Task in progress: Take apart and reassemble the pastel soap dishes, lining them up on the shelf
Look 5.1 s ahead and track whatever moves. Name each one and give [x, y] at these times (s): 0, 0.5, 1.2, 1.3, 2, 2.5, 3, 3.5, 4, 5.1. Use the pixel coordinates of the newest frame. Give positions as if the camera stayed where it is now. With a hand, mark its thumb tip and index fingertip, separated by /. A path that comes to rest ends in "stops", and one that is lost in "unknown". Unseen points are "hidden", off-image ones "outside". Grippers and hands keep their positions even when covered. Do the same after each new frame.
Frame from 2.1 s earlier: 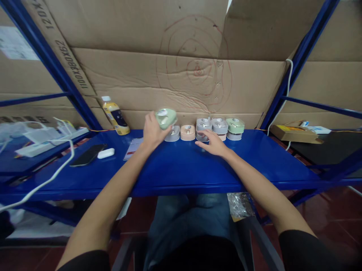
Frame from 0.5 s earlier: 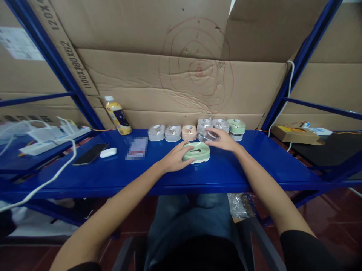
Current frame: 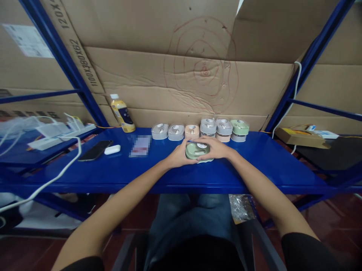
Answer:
green soap dish: [198, 151] [198, 151] [199, 149] [198, 150] [199, 150] [192, 122] stops
grey soap dish: [160, 131] [160, 131] [160, 131] [160, 131] [160, 131] [160, 131] [160, 131] [156, 135] [199, 153] [182, 128]
left hand: [199, 162]/[195, 138] [200, 161]/[197, 137] [200, 160]/[197, 137] [200, 160]/[196, 137] [195, 160]/[195, 138] [196, 127]/[183, 118] [177, 124]/[171, 116] [171, 144]/[162, 134] [196, 163]/[197, 153] [179, 135]/[182, 135]
right hand: [198, 161]/[191, 141] [197, 161]/[190, 141] [200, 158]/[193, 138] [201, 158]/[194, 138] [202, 147]/[199, 133] [242, 117]/[234, 122] [240, 117]/[231, 123] [237, 118]/[229, 125] [199, 167]/[191, 143] [218, 127]/[217, 125]

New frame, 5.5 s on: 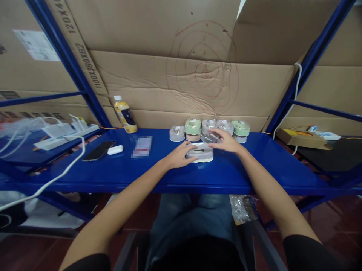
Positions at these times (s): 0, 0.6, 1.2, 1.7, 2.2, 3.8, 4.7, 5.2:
green soap dish: [193, 126] [193, 126] [193, 126] [193, 126] [188, 126] [178, 126] stops
grey soap dish: [200, 151] [200, 152] [196, 149] [176, 124] [173, 126] [161, 126] stops
grey soap dish: [177, 133] [177, 133] [177, 133] [177, 133] [174, 137] [162, 138] stops
peach soap dish: [193, 138] [193, 138] [193, 138] [193, 138] [188, 138] [178, 137] stops
grey soap dish: [209, 138] [209, 138] [209, 138] [209, 138] [204, 138] [195, 138] stops
grey soap dish: [209, 125] [209, 125] [209, 125] [209, 125] [204, 127] [194, 126] stops
peach soap dish: [224, 139] [224, 139] [224, 139] [224, 139] [219, 139] [210, 138] stops
grey soap dish: [225, 126] [225, 126] [225, 126] [225, 126] [220, 127] [210, 127] stops
grey soap dish: [240, 139] [240, 139] [240, 139] [240, 139] [234, 139] [225, 133] stops
green soap dish: [241, 128] [241, 128] [241, 128] [241, 128] [235, 127] [199, 152] [179, 142] [185, 145]
clear soap dish lid: [212, 136] [200, 148] [197, 145] hidden hidden hidden hidden hidden
left hand: [197, 158]/[199, 147] [201, 163]/[195, 134] [192, 159]/[192, 137] [181, 126]/[167, 123] [168, 123]/[165, 123] [198, 165]/[197, 140] [176, 148]/[176, 146] [182, 153]/[183, 148]
right hand: [208, 145]/[206, 131] [200, 161]/[193, 143] [206, 141]/[201, 134] [256, 121]/[254, 124] [240, 124]/[237, 125] [207, 165]/[199, 142] unknown

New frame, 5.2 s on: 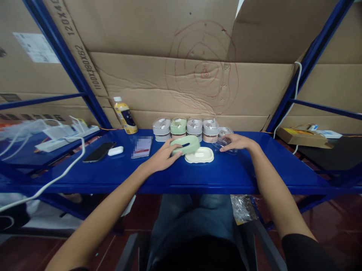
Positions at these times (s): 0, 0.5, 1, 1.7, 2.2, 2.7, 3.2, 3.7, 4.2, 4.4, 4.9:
grey soap dish: [226, 132] [226, 132] [226, 132] [226, 132] [226, 132] [226, 132] [223, 135] [229, 153] [201, 156] [200, 150] [201, 151]
green soap dish: [186, 145] [201, 151] [201, 152] [201, 153] [217, 155] [248, 137] [244, 136] [238, 134] stops
clear soap dish lid: hidden [212, 142] [202, 147] [202, 149] [218, 152] hidden hidden hidden hidden hidden hidden
left hand: [182, 153]/[183, 148] [200, 161]/[197, 141] [202, 163]/[196, 136] [202, 165]/[198, 139] [200, 165]/[196, 143] [201, 163]/[198, 144] [201, 163]/[198, 144] [202, 165]/[198, 143] [201, 167]/[202, 154] [199, 156]/[200, 152] [197, 157]/[197, 149]

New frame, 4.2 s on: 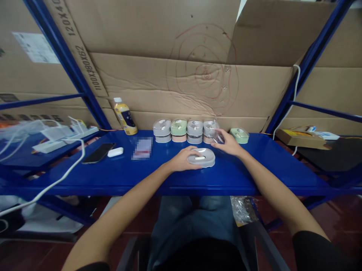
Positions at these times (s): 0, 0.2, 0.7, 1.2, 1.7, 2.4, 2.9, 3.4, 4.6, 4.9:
grey soap dish: [210, 127] [210, 127] [210, 127] [210, 127] [210, 127] [210, 127] [210, 127] [210, 127] [206, 149] [203, 156]
grey soap dish: [202, 157] [201, 151] [202, 152] [205, 155] [206, 157] [204, 158] [211, 161] [226, 140] [225, 135] [225, 135]
clear soap dish lid: [215, 135] [217, 135] [218, 132] [207, 148] [206, 153] [205, 155] [211, 157] hidden hidden hidden
left hand: [202, 168]/[203, 155] [199, 156]/[200, 153] [198, 158]/[198, 150] [204, 169]/[198, 138] [207, 172]/[200, 137] [205, 171]/[199, 140] [203, 167]/[199, 142] [200, 160]/[199, 146] [202, 160]/[195, 139] [201, 167]/[197, 143]
right hand: [211, 144]/[213, 129] [215, 142]/[218, 130] [217, 139]/[219, 127] [210, 162]/[200, 142] [206, 168]/[195, 148] [204, 168]/[196, 149] [218, 176]/[209, 152] [226, 148]/[228, 135] [214, 148]/[211, 135] [213, 158]/[207, 143]

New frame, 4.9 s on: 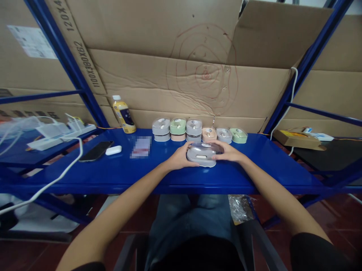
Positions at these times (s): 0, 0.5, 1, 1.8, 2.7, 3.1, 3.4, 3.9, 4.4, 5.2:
peach soap dish: [209, 134] [209, 134] [209, 134] [209, 134] [209, 134] [209, 134] [209, 134] [208, 142] [202, 155] [203, 142]
grey soap dish: [202, 155] [199, 148] [197, 145] [203, 155] [263, 148] [249, 135] [250, 135] stops
clear soap dish lid: [207, 149] [217, 135] [215, 133] [202, 151] hidden hidden hidden hidden hidden hidden
clear soap dish lid: hidden hidden hidden hidden hidden hidden hidden hidden [205, 142] [220, 133]
left hand: [200, 166]/[196, 142] [195, 153]/[196, 149] [192, 151]/[194, 147] [199, 165]/[196, 141] [200, 158]/[197, 146] [199, 158]/[196, 147] [199, 158]/[196, 147] [200, 158]/[197, 146] [198, 165]/[196, 141] [190, 148]/[191, 147]
right hand: [212, 157]/[205, 143] [219, 137]/[216, 129] [221, 141]/[216, 128] [211, 164]/[201, 147] [262, 151]/[267, 143] [251, 130]/[253, 131] [238, 129]/[243, 121] [202, 154]/[206, 140] [204, 150]/[201, 136] [219, 133]/[217, 129]

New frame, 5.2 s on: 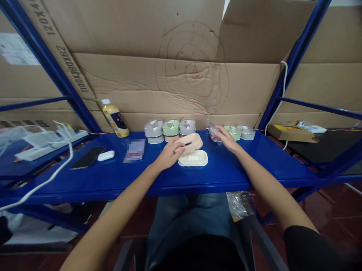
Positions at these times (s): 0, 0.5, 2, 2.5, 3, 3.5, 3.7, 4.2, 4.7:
grey soap dish: [187, 126] [187, 126] [187, 126] [189, 125] [195, 156] [195, 156] [194, 152] [194, 152] [195, 155]
peach soap dish: [189, 143] [194, 156] hidden [200, 136] stops
clear soap dish lid: [214, 132] [196, 151] hidden hidden hidden hidden hidden hidden hidden
clear soap dish lid: hidden hidden hidden hidden [196, 152] [215, 135] [219, 128] [216, 133] [196, 151]
left hand: [184, 148]/[186, 147] [195, 166]/[188, 139] [189, 154]/[187, 146] [188, 151]/[185, 143] [191, 166]/[189, 143] [191, 164]/[194, 154] [189, 155]/[192, 152] [189, 158]/[192, 152] [193, 165]/[189, 142]
right hand: [212, 131]/[211, 128] [198, 164]/[189, 148] [187, 133]/[195, 123] [187, 127]/[193, 119] [204, 167]/[193, 148] [211, 138]/[207, 129] [219, 128]/[214, 124] [212, 138]/[209, 127] [197, 165]/[190, 146]

